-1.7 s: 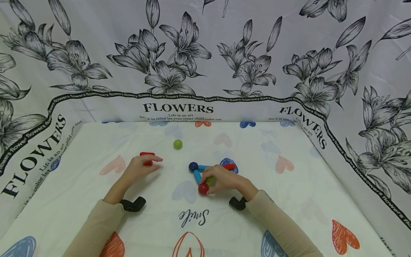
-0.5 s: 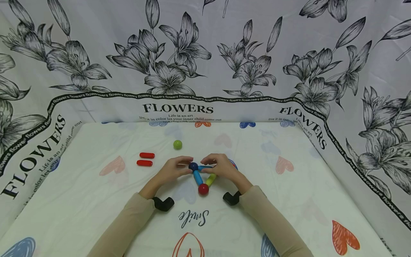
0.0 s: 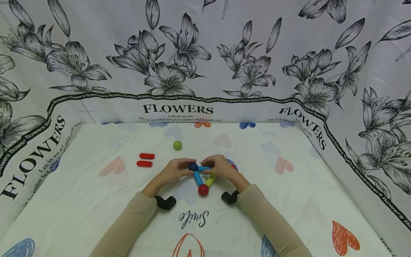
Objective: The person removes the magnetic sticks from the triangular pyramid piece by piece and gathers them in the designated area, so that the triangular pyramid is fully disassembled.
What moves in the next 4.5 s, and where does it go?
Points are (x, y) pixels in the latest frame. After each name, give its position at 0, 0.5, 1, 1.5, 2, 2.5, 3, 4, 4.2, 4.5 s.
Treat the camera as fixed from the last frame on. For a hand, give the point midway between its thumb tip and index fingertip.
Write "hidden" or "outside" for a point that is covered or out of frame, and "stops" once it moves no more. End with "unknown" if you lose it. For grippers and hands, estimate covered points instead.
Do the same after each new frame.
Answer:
right hand: (196, 169) (197, 169) (197, 167) (198, 165) (200, 164) (193, 171) (191, 175) stops

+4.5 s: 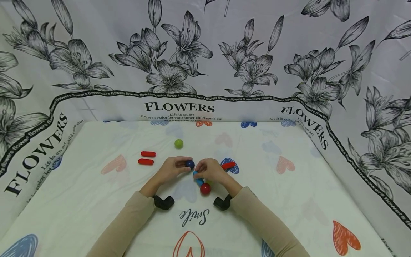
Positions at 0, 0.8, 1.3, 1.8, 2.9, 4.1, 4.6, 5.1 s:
dark blue magnetic ball: (190, 164) (176, 156) (170, 149) (168, 143) stops
left hand: (186, 165) (172, 157) (166, 149) (164, 143) (164, 141) (168, 155) (182, 168) (193, 180)
right hand: (190, 176) (190, 175) (190, 174) (190, 174) (189, 174) (191, 177) (195, 182) (196, 191)

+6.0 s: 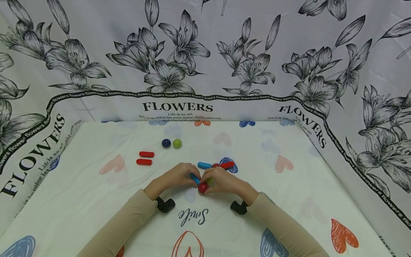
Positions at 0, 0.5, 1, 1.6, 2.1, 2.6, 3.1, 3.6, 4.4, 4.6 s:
light blue magnetic stick: (195, 178) (193, 179) (187, 178) (171, 174) (160, 172) (150, 170) (142, 169) stops
red magnetic stick: (227, 165) (227, 165) (227, 165) (227, 165) (227, 165) (229, 168) (229, 170) (229, 171) (232, 172) (232, 172)
left hand: (195, 184) (193, 185) (187, 184) (171, 179) (160, 176) (149, 173) (141, 171) (138, 169) stops

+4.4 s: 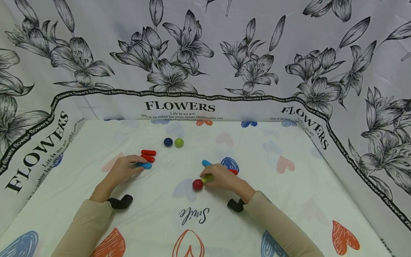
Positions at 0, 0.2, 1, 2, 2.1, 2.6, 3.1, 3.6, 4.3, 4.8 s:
red magnetic ball: (198, 185) (198, 185) (198, 185) (198, 185) (198, 185) (197, 185) (196, 185) (191, 185) (182, 178) (174, 168)
left hand: (139, 166) (139, 165) (158, 170) (193, 186) (194, 185) (195, 186) (194, 187) (188, 186) (178, 179) (170, 169)

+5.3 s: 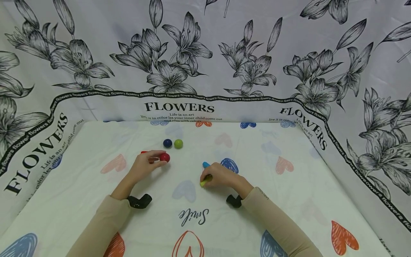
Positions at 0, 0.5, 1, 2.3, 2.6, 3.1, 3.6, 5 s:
light blue magnetic stick: (206, 165) (206, 165) (206, 165) (209, 168) (207, 169) (200, 173) (195, 175) (196, 175)
red magnetic ball: (165, 157) (160, 150) (157, 145) stops
lime green magnetic stick: (205, 181) (206, 180) (206, 181) (206, 181) (205, 183) (200, 187) (196, 190) (197, 190)
red magnetic ball: hidden hidden (217, 171) (217, 174) (215, 176) (210, 179) (205, 180) (206, 180)
red magnetic stick: hidden hidden hidden (225, 173) (224, 174) (217, 177) (213, 178) (214, 178)
left hand: (160, 158) (156, 150) (153, 144) (151, 143) (150, 143) (148, 144) (155, 150) (190, 175)
right hand: (197, 186) (197, 183) (206, 173) (213, 176) (211, 176) (205, 180) (201, 182) (202, 182)

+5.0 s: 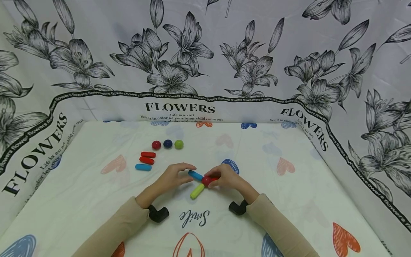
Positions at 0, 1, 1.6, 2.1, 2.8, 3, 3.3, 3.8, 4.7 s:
light blue magnetic stick: (196, 175) (196, 175) (195, 176) (188, 175) (174, 174) (170, 173) (163, 172) (156, 171) (140, 172)
left hand: (190, 176) (194, 178) (193, 178) (186, 177) (172, 176) (167, 175) (160, 174) (153, 173) (137, 174)

